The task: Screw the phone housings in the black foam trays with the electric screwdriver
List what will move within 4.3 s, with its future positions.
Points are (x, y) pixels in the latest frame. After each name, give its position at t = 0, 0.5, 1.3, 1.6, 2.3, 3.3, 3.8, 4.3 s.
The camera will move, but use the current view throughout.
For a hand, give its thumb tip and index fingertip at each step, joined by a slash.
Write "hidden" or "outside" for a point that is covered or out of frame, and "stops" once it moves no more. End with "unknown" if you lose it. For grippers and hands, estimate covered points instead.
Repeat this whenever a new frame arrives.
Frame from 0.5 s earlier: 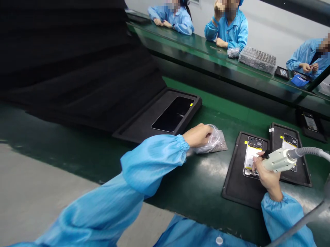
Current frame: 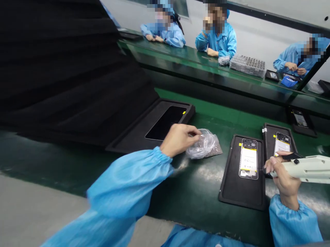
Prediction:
white electric screwdriver: (307, 169) (293, 170) (290, 171) (289, 170) (278, 163) hidden hidden (306, 173)
left hand: (199, 137)/(202, 138) (248, 179)/(251, 172) (248, 180)/(249, 170) (248, 179)/(248, 170) (205, 136)/(208, 137) unknown
right hand: (272, 158)/(278, 152) (259, 166)/(264, 158) (254, 165)/(260, 159) (253, 165)/(259, 159) (254, 159)/(258, 156) unknown

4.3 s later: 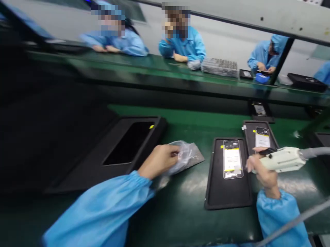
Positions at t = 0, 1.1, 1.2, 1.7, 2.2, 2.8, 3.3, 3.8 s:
white electric screwdriver: (281, 160) (263, 161) (263, 161) (266, 159) (258, 153) (256, 157) (276, 165) (291, 170)
phone housing with yellow tab: (259, 109) (259, 109) (259, 109) (259, 109) (259, 109) (259, 109) (259, 109) (240, 106)
black foam tray: (260, 112) (260, 112) (260, 112) (260, 112) (260, 112) (260, 112) (260, 112) (242, 110)
left hand: (173, 158)/(176, 161) (231, 181)/(236, 169) (232, 181)/(235, 169) (230, 178)/(229, 163) (222, 171)/(224, 173) (196, 158)/(198, 158) (215, 122)/(213, 123) (240, 102)/(237, 102)
right hand: (250, 156)/(251, 152) (236, 164)/(240, 153) (236, 164)/(240, 153) (239, 160)/(243, 152) (238, 154)/(243, 149) (236, 157)/(240, 155) unknown

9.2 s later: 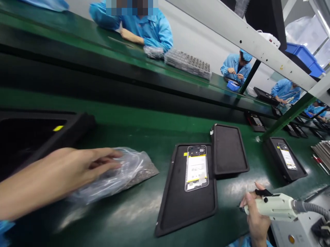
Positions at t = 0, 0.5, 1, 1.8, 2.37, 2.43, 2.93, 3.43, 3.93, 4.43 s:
white electric screwdriver: (273, 207) (250, 204) (241, 190) (234, 194) (223, 169) (222, 169) (219, 169) (220, 172) (240, 183) (251, 189)
phone housing with yellow tab: (197, 167) (197, 167) (197, 167) (197, 167) (197, 167) (197, 167) (197, 167) (197, 167) (192, 176) (189, 170)
left hand: (116, 161)/(118, 158) (176, 197)/(186, 187) (201, 211)/(209, 194) (201, 210)/(206, 189) (192, 201)/(196, 182) (193, 201)/(195, 182) (192, 201)/(194, 181) (192, 201)/(198, 176) (203, 188)/(194, 168) (191, 187)/(193, 157)
right hand: (248, 193)/(256, 184) (235, 191)/(243, 184) (214, 189)/(222, 181) (207, 193)/(215, 185) (207, 167)/(215, 165) (206, 167)/(216, 162) (203, 168)/(212, 168) (204, 171)/(212, 169) unknown

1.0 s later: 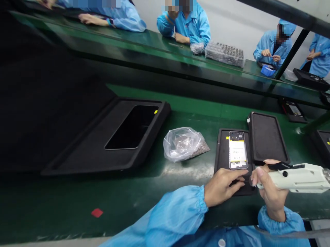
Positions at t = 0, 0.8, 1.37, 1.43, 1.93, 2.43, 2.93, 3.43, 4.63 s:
white electric screwdriver: (296, 179) (287, 180) (272, 154) (271, 153) (267, 153) (267, 156) (279, 170) (287, 178) hidden
phone housing with yellow tab: (238, 150) (238, 150) (238, 150) (238, 150) (238, 150) (238, 150) (232, 155) (231, 150) (135, 125)
black foam tray: (234, 162) (234, 162) (234, 162) (234, 162) (234, 162) (234, 162) (234, 162) (234, 162) (133, 139)
left hand: (244, 185)/(250, 172) (244, 184)/(248, 168) (235, 174)/(236, 160) (235, 174)/(236, 160) (235, 174)/(235, 159) (234, 174)/(238, 156) (243, 166)/(235, 148) (233, 163)/(234, 138) (62, 165)/(67, 144)
right hand: (258, 170)/(265, 165) (251, 172)/(258, 166) (249, 149)/(255, 149) (248, 149)/(256, 146) (245, 149)/(252, 151) (246, 152)/(252, 152) unknown

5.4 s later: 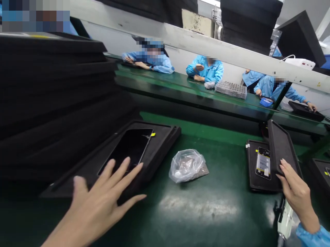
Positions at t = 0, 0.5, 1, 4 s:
phone housing with yellow tab: (263, 163) (266, 162) (274, 158) outside
black foam tray with white label: (260, 168) (267, 166) (270, 162) hidden
black foam tray: (283, 151) (304, 170) (297, 179) (237, 170)
left hand: (142, 193)/(145, 166) (255, 165)/(251, 169) (267, 158)/(262, 161) (232, 173)/(230, 163)
right hand: (282, 176)/(281, 165) (293, 190)/(295, 179) (288, 200)/(288, 188) outside

